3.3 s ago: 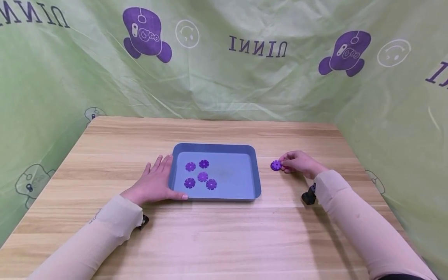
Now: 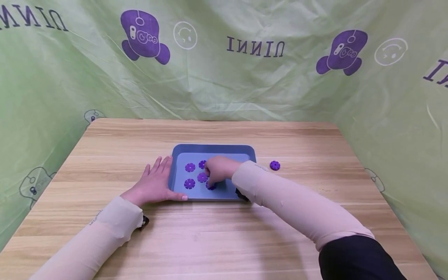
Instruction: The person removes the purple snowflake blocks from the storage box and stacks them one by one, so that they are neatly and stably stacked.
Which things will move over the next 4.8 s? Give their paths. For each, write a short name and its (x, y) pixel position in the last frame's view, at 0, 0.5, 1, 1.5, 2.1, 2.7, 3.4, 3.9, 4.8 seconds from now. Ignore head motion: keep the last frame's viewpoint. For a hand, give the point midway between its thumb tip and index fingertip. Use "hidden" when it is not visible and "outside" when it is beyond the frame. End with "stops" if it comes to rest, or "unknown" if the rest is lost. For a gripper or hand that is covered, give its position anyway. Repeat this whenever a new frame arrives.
purple snowflake block: (211, 185) (211, 185) (209, 171) (221, 166) (236, 160) (249, 152) (261, 151) (268, 153) (277, 160)
right hand: (209, 183) (208, 185) (211, 169) (222, 163) (239, 157) (252, 150) (265, 149) (272, 152) (282, 159)

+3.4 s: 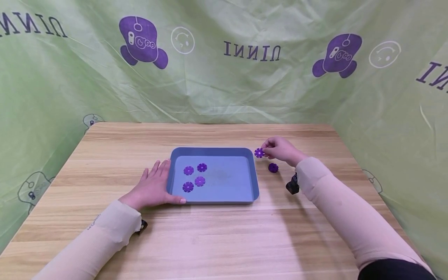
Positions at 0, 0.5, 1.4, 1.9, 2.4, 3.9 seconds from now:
purple snowflake block: (259, 153) (266, 155) (275, 161) (274, 164) stops
right hand: (263, 151) (270, 154) (280, 161) (280, 164) stops

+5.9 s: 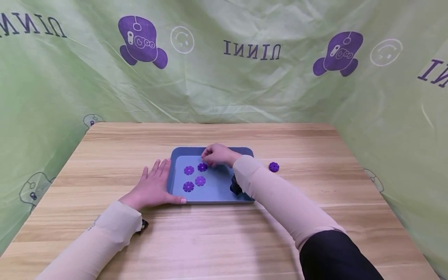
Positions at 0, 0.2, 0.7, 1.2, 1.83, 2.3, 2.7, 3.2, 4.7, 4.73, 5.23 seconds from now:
purple snowflake block: (202, 167) (202, 167) (202, 167) (203, 166) (216, 159) (231, 154) (242, 153) (256, 154) (276, 163) stops
right hand: (201, 161) (201, 163) (202, 168) (205, 165) (218, 156) (233, 153) (245, 152) (260, 153) (281, 163) stops

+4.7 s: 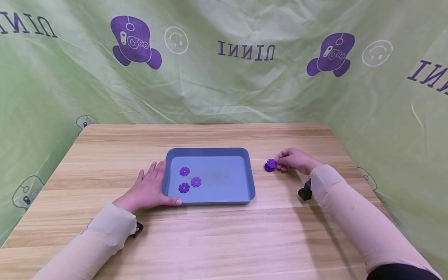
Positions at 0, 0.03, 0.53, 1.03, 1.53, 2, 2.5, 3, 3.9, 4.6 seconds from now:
right hand: (276, 163) (276, 164) (275, 164) (275, 164) (274, 165) (274, 165) (272, 158) (242, 155) (196, 176) (195, 181)

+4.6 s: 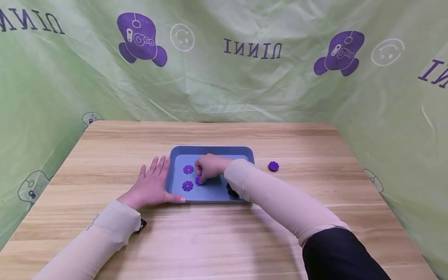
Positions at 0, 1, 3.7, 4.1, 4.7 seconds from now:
purple snowflake block: (199, 180) (219, 172) (274, 160) (275, 163) (275, 164)
right hand: (199, 180) (220, 168) (277, 158) (279, 161) (279, 162)

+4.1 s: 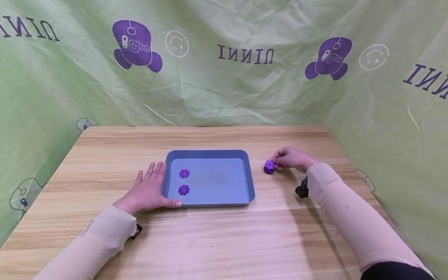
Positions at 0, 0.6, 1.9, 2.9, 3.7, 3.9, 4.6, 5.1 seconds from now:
right hand: (274, 163) (274, 165) (267, 168) (267, 171) (267, 171) (267, 172) (266, 159) (252, 155)

